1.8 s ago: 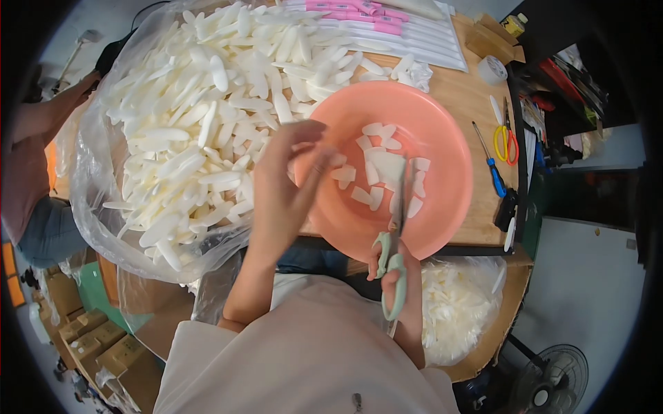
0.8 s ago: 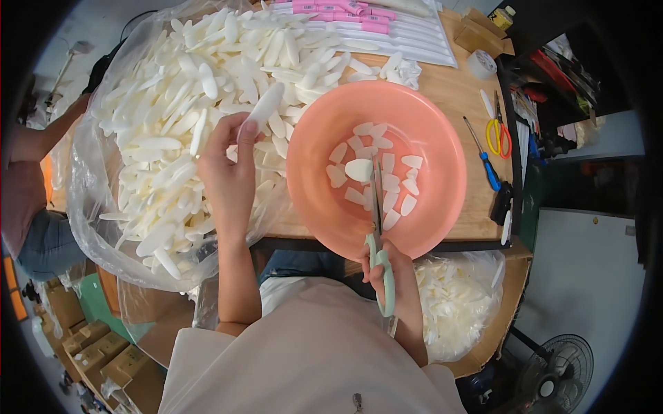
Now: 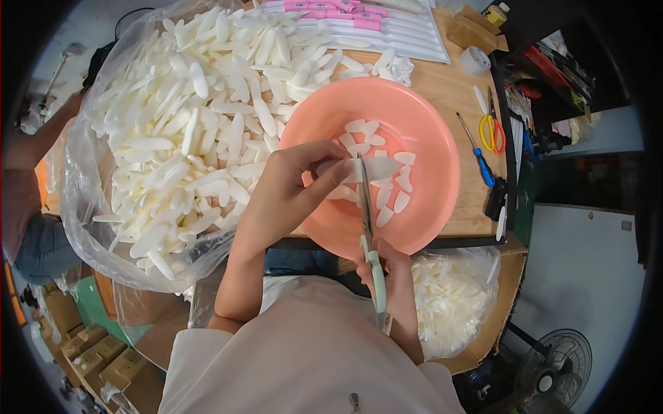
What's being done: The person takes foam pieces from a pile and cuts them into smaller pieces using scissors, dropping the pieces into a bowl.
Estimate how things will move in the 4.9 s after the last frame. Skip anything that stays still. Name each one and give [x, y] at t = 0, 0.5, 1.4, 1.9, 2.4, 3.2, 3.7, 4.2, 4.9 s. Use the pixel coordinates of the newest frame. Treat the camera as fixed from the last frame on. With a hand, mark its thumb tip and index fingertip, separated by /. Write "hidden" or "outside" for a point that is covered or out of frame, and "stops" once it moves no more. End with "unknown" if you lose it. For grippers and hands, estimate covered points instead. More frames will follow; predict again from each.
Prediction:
mint-handled scissors: [369, 236] [382, 234] [366, 235] [383, 236] [363, 240] [385, 236] [366, 237] stops
white foam piece: hidden hidden [255, 109] [255, 109] [291, 115] [370, 170] [341, 175] [347, 189] [350, 199]
white foam piece: hidden hidden hidden hidden hidden hidden [276, 110] [362, 164] [366, 171]
left hand: [348, 169]/[347, 168] [250, 147]/[256, 133] [337, 160]/[344, 164] [252, 136]/[244, 131] [271, 131]/[271, 133] [263, 136]/[264, 131] [264, 125]/[265, 125] [347, 171]/[342, 170] [349, 173]/[341, 182]
right hand: [350, 266]/[358, 256] [366, 260]/[368, 259] [345, 274]/[353, 258] [364, 265]/[364, 260] [344, 279]/[352, 261] [368, 269]/[364, 259] [351, 270]/[357, 259] [345, 277]/[362, 261] [345, 277]/[361, 262]

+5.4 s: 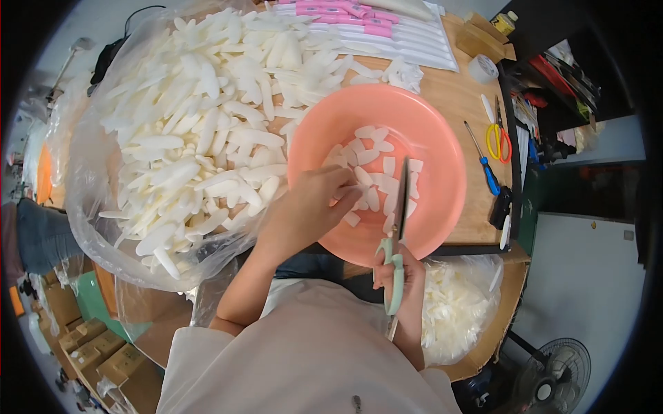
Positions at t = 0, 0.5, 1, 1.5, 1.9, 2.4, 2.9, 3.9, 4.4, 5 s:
mint-handled scissors: [395, 237] [396, 242] [370, 243] [378, 244] [400, 241] [386, 243] [372, 242] [388, 243] [376, 244] [395, 242]
white foam piece: [258, 138] [264, 128] [315, 121] [383, 181] hidden hidden hidden hidden hidden hidden
white foam piece: hidden hidden hidden hidden hidden [268, 124] [372, 156] hidden hidden hidden
white foam piece: hidden hidden hidden hidden hidden hidden hidden [258, 104] [372, 172] hidden
left hand: [356, 194]/[353, 187] [252, 132]/[256, 122] [291, 131]/[294, 132] [365, 182]/[361, 183] [307, 145]/[300, 140] [257, 120]/[255, 120] [359, 164]/[338, 144] [256, 118]/[253, 109] [366, 177]/[363, 181] [309, 152]/[306, 143]
right hand: [377, 260]/[374, 261] [375, 264]/[377, 266] [352, 287]/[363, 261] [352, 285]/[368, 268] [385, 274]/[379, 260] [369, 274]/[369, 266] [346, 283]/[366, 266] [374, 276]/[369, 261] [350, 287]/[364, 265] [372, 267]/[378, 265]

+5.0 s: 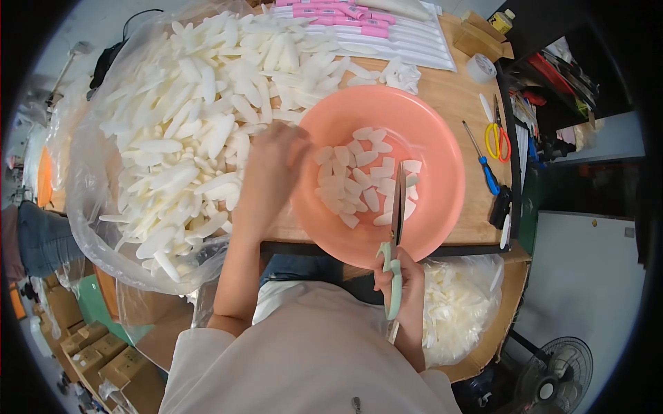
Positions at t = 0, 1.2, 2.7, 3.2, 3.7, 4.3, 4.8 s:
mint-handled scissors: [394, 243] [378, 246] [383, 245] [384, 245] [372, 244] [400, 242] [388, 244]
white foam piece: hidden hidden [253, 141] [258, 125] [371, 176] hidden hidden
left hand: [306, 155]/[303, 146] [366, 189]/[360, 192] [362, 188]/[361, 187] [243, 137]/[244, 127] [352, 170]/[355, 171] [286, 152]/[280, 144] [239, 136]/[240, 131]
right hand: [371, 269]/[376, 267] [354, 279]/[368, 271] [366, 268]/[370, 270] [370, 273]/[370, 267] [355, 283]/[362, 266] [382, 265]/[380, 263] [370, 267]/[371, 264]

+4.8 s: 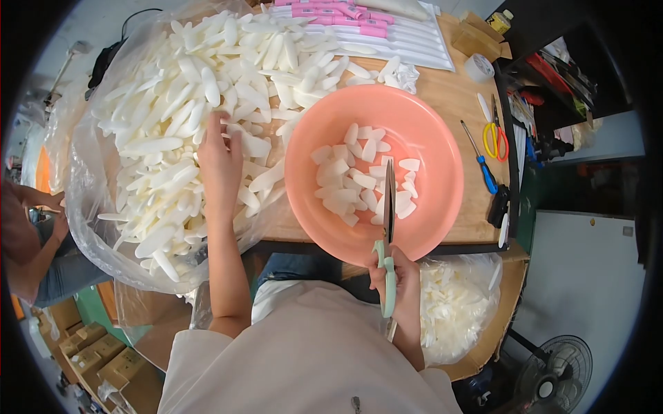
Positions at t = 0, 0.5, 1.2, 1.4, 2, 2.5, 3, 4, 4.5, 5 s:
mint-handled scissors: [387, 242] [383, 243] [363, 248] [377, 245] [382, 242] [392, 242] [378, 249] [390, 242] [401, 239] [375, 246]
white foam piece: hidden [260, 123] [349, 150] [371, 163] [387, 168] [364, 168] hidden hidden hidden hidden
white foam piece: hidden hidden hidden hidden hidden hidden [379, 152] [377, 171] [423, 183] hidden
left hand: [238, 135]/[239, 130] [234, 122]/[233, 115] [330, 144]/[337, 135] [347, 156]/[353, 149] [367, 168]/[362, 154] [368, 173]/[360, 143] [341, 165]/[313, 106] [338, 165]/[345, 149] [268, 151]/[258, 150] [266, 114]/[276, 115]
right hand: [370, 265]/[370, 262] [360, 271]/[369, 267] [344, 289]/[357, 269] [355, 283]/[362, 267] [361, 278]/[366, 264] [377, 267]/[373, 264] [362, 283]/[362, 268] [370, 265]/[373, 267] [398, 269]/[377, 258] [361, 273]/[365, 268]

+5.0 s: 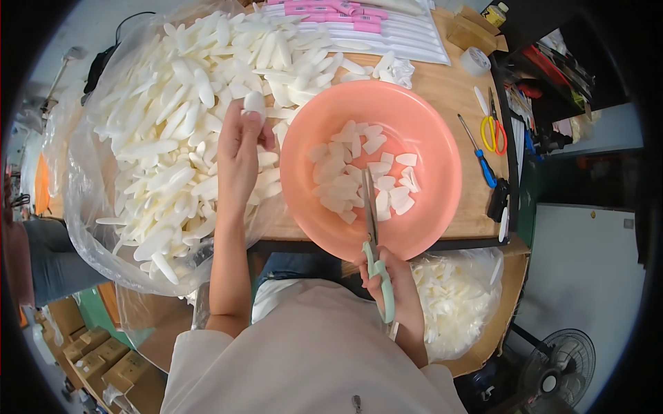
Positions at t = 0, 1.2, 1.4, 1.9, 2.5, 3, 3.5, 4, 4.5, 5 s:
mint-handled scissors: [373, 243] [393, 239] [389, 243] [376, 241] [367, 247] [379, 245] [382, 244] [383, 249] [398, 243] [407, 244]
white foam piece: hidden hidden hidden [253, 107] [340, 141] [380, 170] hidden hidden hidden hidden
left hand: [259, 114]/[269, 115] [283, 105]/[288, 84] [269, 86]/[278, 70] [235, 114]/[244, 102] [320, 139]/[320, 140] [363, 172]/[363, 137] [363, 182]/[368, 139] [354, 174]/[357, 96] [340, 155]/[349, 127] [366, 149]/[358, 145]
right hand: [359, 271]/[364, 266] [371, 270]/[374, 266] [379, 273]/[373, 267] [358, 272]/[367, 268] [347, 288]/[361, 268] [359, 282]/[368, 269] [367, 274]/[370, 272] [366, 280]/[370, 271] [397, 270]/[376, 262] [405, 276]/[383, 264]

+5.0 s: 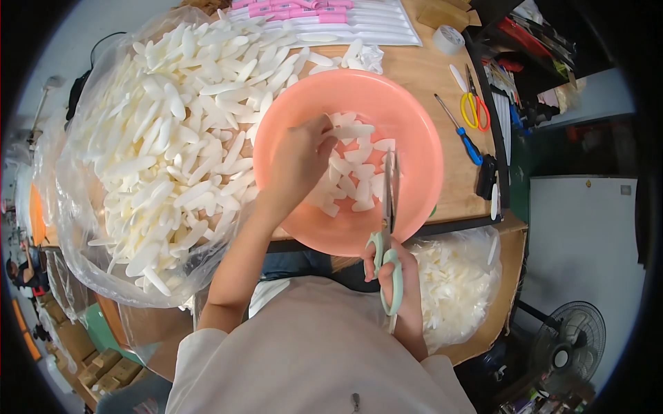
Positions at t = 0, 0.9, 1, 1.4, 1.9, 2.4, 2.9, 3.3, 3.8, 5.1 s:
mint-handled scissors: [385, 232] [363, 236] [369, 236] [367, 233] [359, 236] [349, 236] [355, 235] [360, 233] [370, 234] [355, 236]
white foam piece: [350, 131] [340, 159] [345, 144] hidden hidden hidden hidden hidden hidden hidden
white foam piece: hidden hidden hidden hidden hidden [240, 111] [337, 157] [352, 166] [360, 162] [357, 165]
white foam piece: hidden hidden hidden hidden hidden hidden [329, 132] [345, 144] [308, 105] [345, 140]
left hand: [335, 140]/[328, 137] [310, 160]/[307, 158] [286, 149]/[288, 147] [325, 172]/[328, 161] [226, 107]/[215, 107] [228, 124]/[234, 107] [313, 151]/[317, 151] [329, 162]/[330, 164] [308, 140]/[309, 135] [315, 148]/[299, 98]
right hand: [384, 266]/[365, 255] [347, 260]/[354, 264] [351, 260]/[356, 263] [350, 256]/[354, 261] [344, 269]/[350, 261] [335, 271]/[344, 261] [334, 280]/[345, 257] [338, 276]/[348, 257] [344, 270]/[356, 258] [358, 279]/[341, 264]

